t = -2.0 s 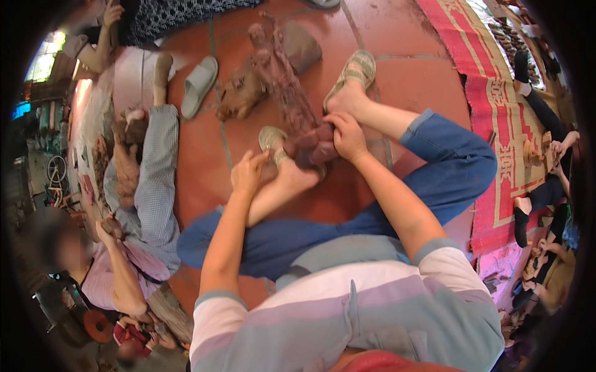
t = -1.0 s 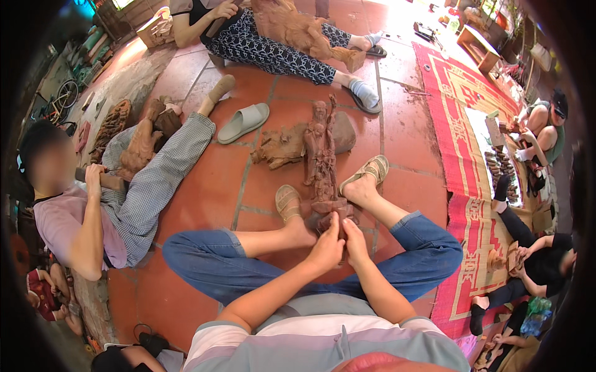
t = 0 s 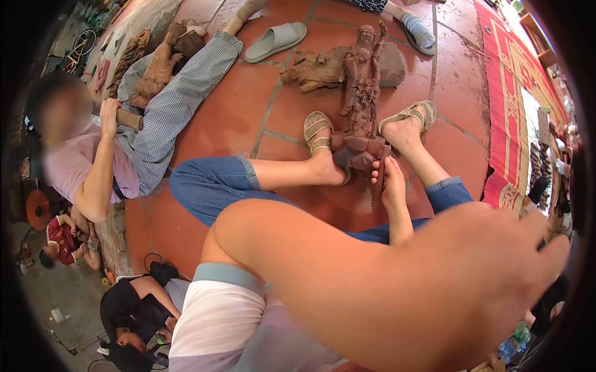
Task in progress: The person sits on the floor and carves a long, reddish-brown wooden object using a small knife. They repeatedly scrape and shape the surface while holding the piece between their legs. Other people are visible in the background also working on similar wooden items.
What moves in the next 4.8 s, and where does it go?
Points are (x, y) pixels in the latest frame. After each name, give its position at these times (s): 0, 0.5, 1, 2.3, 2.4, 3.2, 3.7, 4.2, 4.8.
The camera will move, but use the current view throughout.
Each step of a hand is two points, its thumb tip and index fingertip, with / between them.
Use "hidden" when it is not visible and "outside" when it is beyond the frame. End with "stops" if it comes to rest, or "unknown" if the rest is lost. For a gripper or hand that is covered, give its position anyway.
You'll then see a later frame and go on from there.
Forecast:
flat sandpaper strip: (380, 177) (375, 176) (385, 170) (339, 77) stops
left hand: (434, 156)/(458, 162) (345, 78)/(364, 75) (322, 176)/(332, 169) (370, 112)/(352, 94) (369, 110)/(351, 91) (370, 113)/(347, 89) (370, 114)/(350, 99) stops
right hand: (386, 158)/(380, 155) (383, 154)/(377, 150) (392, 157)/(387, 149) (367, 33)/(368, 29) (362, 29)/(364, 28) (361, 36)/(364, 35) (359, 34)/(362, 33) stops

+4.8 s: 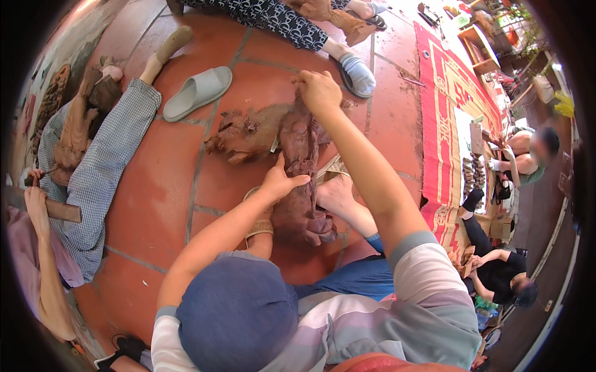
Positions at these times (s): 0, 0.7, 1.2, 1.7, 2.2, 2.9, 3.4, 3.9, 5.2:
reddish-brown carved wooden statue: (302, 166) (303, 166) (302, 165) (303, 165) (303, 167) (307, 166) (302, 164) (302, 165) (305, 181)
left hand: (310, 179)/(284, 152) (310, 178)/(282, 149) (310, 179)/(281, 152) (308, 179)/(282, 151) (313, 179)/(287, 151) (315, 179)/(289, 151) (311, 178)/(291, 149) (311, 178)/(287, 150) (315, 199)/(287, 180)
right hand: (300, 85)/(305, 83) (294, 89)/(294, 86) (302, 95)/(303, 91) (305, 93)/(307, 89) (298, 99)/(297, 95) (316, 95)/(317, 92) (312, 89)/(317, 85) (304, 98)/(303, 96) (300, 108)/(304, 104)

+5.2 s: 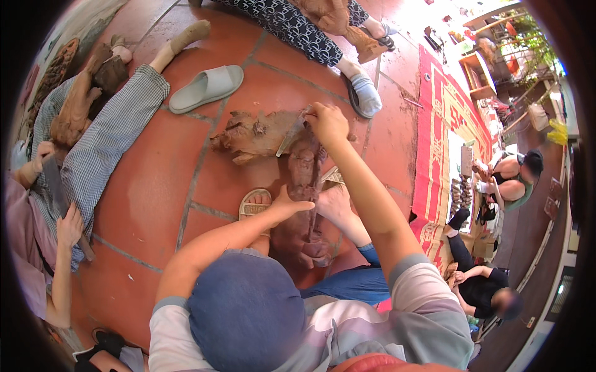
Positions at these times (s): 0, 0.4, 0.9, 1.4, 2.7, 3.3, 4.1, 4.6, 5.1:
left hand: (313, 207)/(285, 187) (311, 207)/(291, 174) stops
right hand: (307, 118)/(312, 115) (313, 115)/(316, 111) (317, 117)/(317, 116) (321, 134)/(312, 125) (308, 124)/(304, 123) (310, 122)/(303, 119) (340, 131)/(338, 130) (331, 135)/(332, 133) (316, 123)/(316, 121)

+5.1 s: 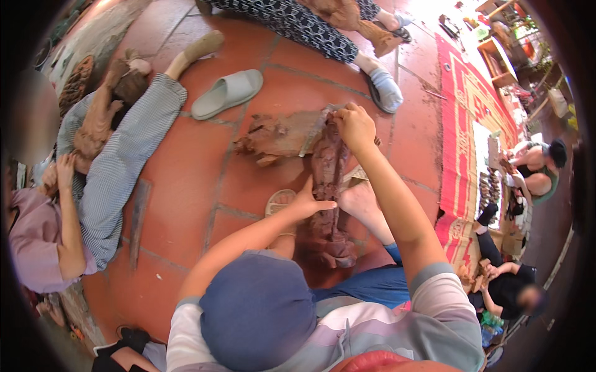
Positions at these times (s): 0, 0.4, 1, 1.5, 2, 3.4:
reddish-brown carved wooden statue: (328, 186) (332, 187) (332, 174) (332, 184) (327, 186) (328, 188)
right hand: (337, 120)/(337, 118) (337, 117)/(337, 114) (356, 118)/(356, 113) (349, 117)/(348, 114) (349, 123)/(351, 122) (348, 126)/(351, 129)

